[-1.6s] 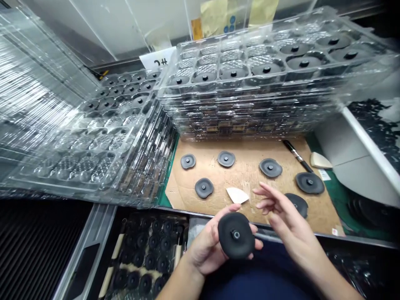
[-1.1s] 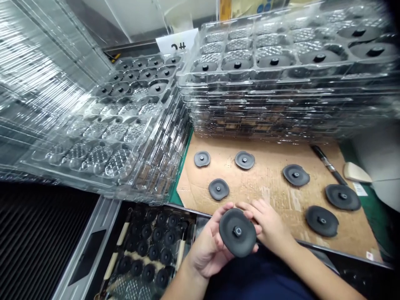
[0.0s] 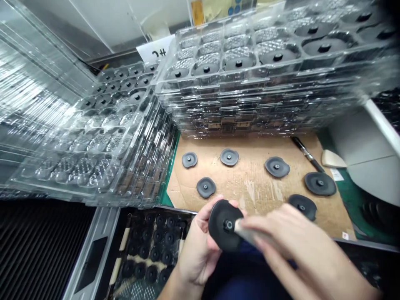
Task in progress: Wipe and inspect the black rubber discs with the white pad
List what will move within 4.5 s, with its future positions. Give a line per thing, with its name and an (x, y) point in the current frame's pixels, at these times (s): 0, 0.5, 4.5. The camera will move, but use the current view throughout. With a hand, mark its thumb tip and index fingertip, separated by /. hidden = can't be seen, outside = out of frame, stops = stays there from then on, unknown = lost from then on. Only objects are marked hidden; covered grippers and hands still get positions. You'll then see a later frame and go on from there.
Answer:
white wedge pad: (245, 231) (217, 222) (201, 217)
right hand: (250, 239)/(230, 224) (249, 220)/(226, 220) (239, 222)/(214, 217)

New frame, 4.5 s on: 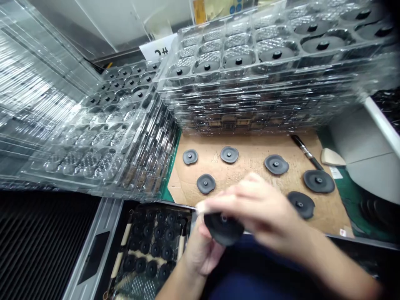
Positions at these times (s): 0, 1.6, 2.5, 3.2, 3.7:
white wedge pad: (202, 207) (197, 228) (242, 185) stops
black rubber disc: (224, 223) (224, 245) (229, 217) (238, 235) (209, 237)
left hand: (209, 221)/(223, 193) (213, 238)/(233, 211) (244, 243)/(209, 194) (255, 275)/(226, 189) (206, 234)/(200, 241)
right hand: (237, 211)/(214, 207) (233, 234)/(206, 226) (257, 211)/(252, 197) (249, 245)/(246, 241) (247, 204)/(240, 199)

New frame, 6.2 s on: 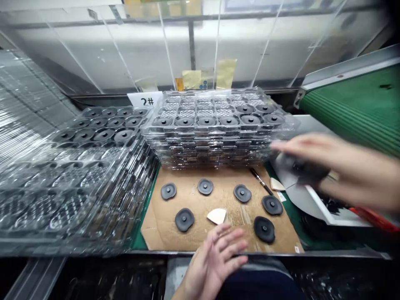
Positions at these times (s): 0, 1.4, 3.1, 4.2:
white wedge pad: (217, 216) (217, 216) (204, 229) (198, 291)
black rubber disc: hidden (192, 259) (214, 255) hidden
left hand: (213, 234)/(230, 228) (173, 268)/(196, 224) (214, 256)/(207, 222) unknown

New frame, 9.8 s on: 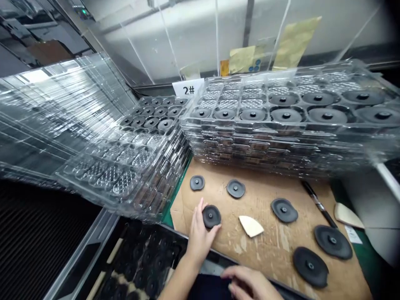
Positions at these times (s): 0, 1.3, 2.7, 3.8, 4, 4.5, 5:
black rubber disc: (211, 217) (216, 260) (234, 241) (210, 264) (189, 266) outside outside
black rubber disc: (197, 182) (197, 182) (201, 190) (205, 263) (185, 265) outside outside
left hand: (216, 226)/(202, 201) (207, 235)/(227, 257) (209, 199)/(199, 181) (216, 279)/(218, 251) (193, 272)/(196, 254) outside outside

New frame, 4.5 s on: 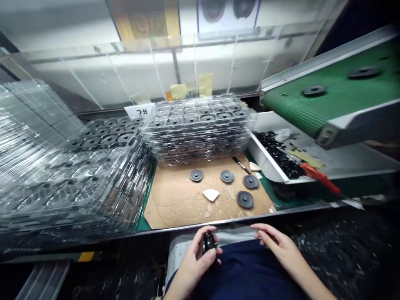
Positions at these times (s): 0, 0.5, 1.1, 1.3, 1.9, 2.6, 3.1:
black rubber disc: (211, 244) (221, 279) (217, 226) (218, 224) hidden hidden hidden
black rubber disc: (206, 244) outside (216, 217) (217, 213) hidden hidden hidden
black rubber disc: hidden hidden (282, 194) (280, 194) (237, 232) (231, 235) (231, 230)
black rubber disc: (245, 199) (245, 199) (245, 199) (245, 199) (245, 199) (244, 199) (241, 216)
left hand: (215, 249)/(214, 230) (218, 264)/(217, 245) (215, 214)/(213, 214) (216, 211)/(212, 213) (229, 212)/(234, 212) (230, 220)/(230, 219) (225, 217)/(229, 215)
right hand: (257, 230)/(250, 227) (296, 206)/(299, 203) (284, 193)/(289, 195) (277, 192)/(290, 193) (245, 242)/(231, 222) (243, 199)/(243, 194) (242, 213)/(236, 203)

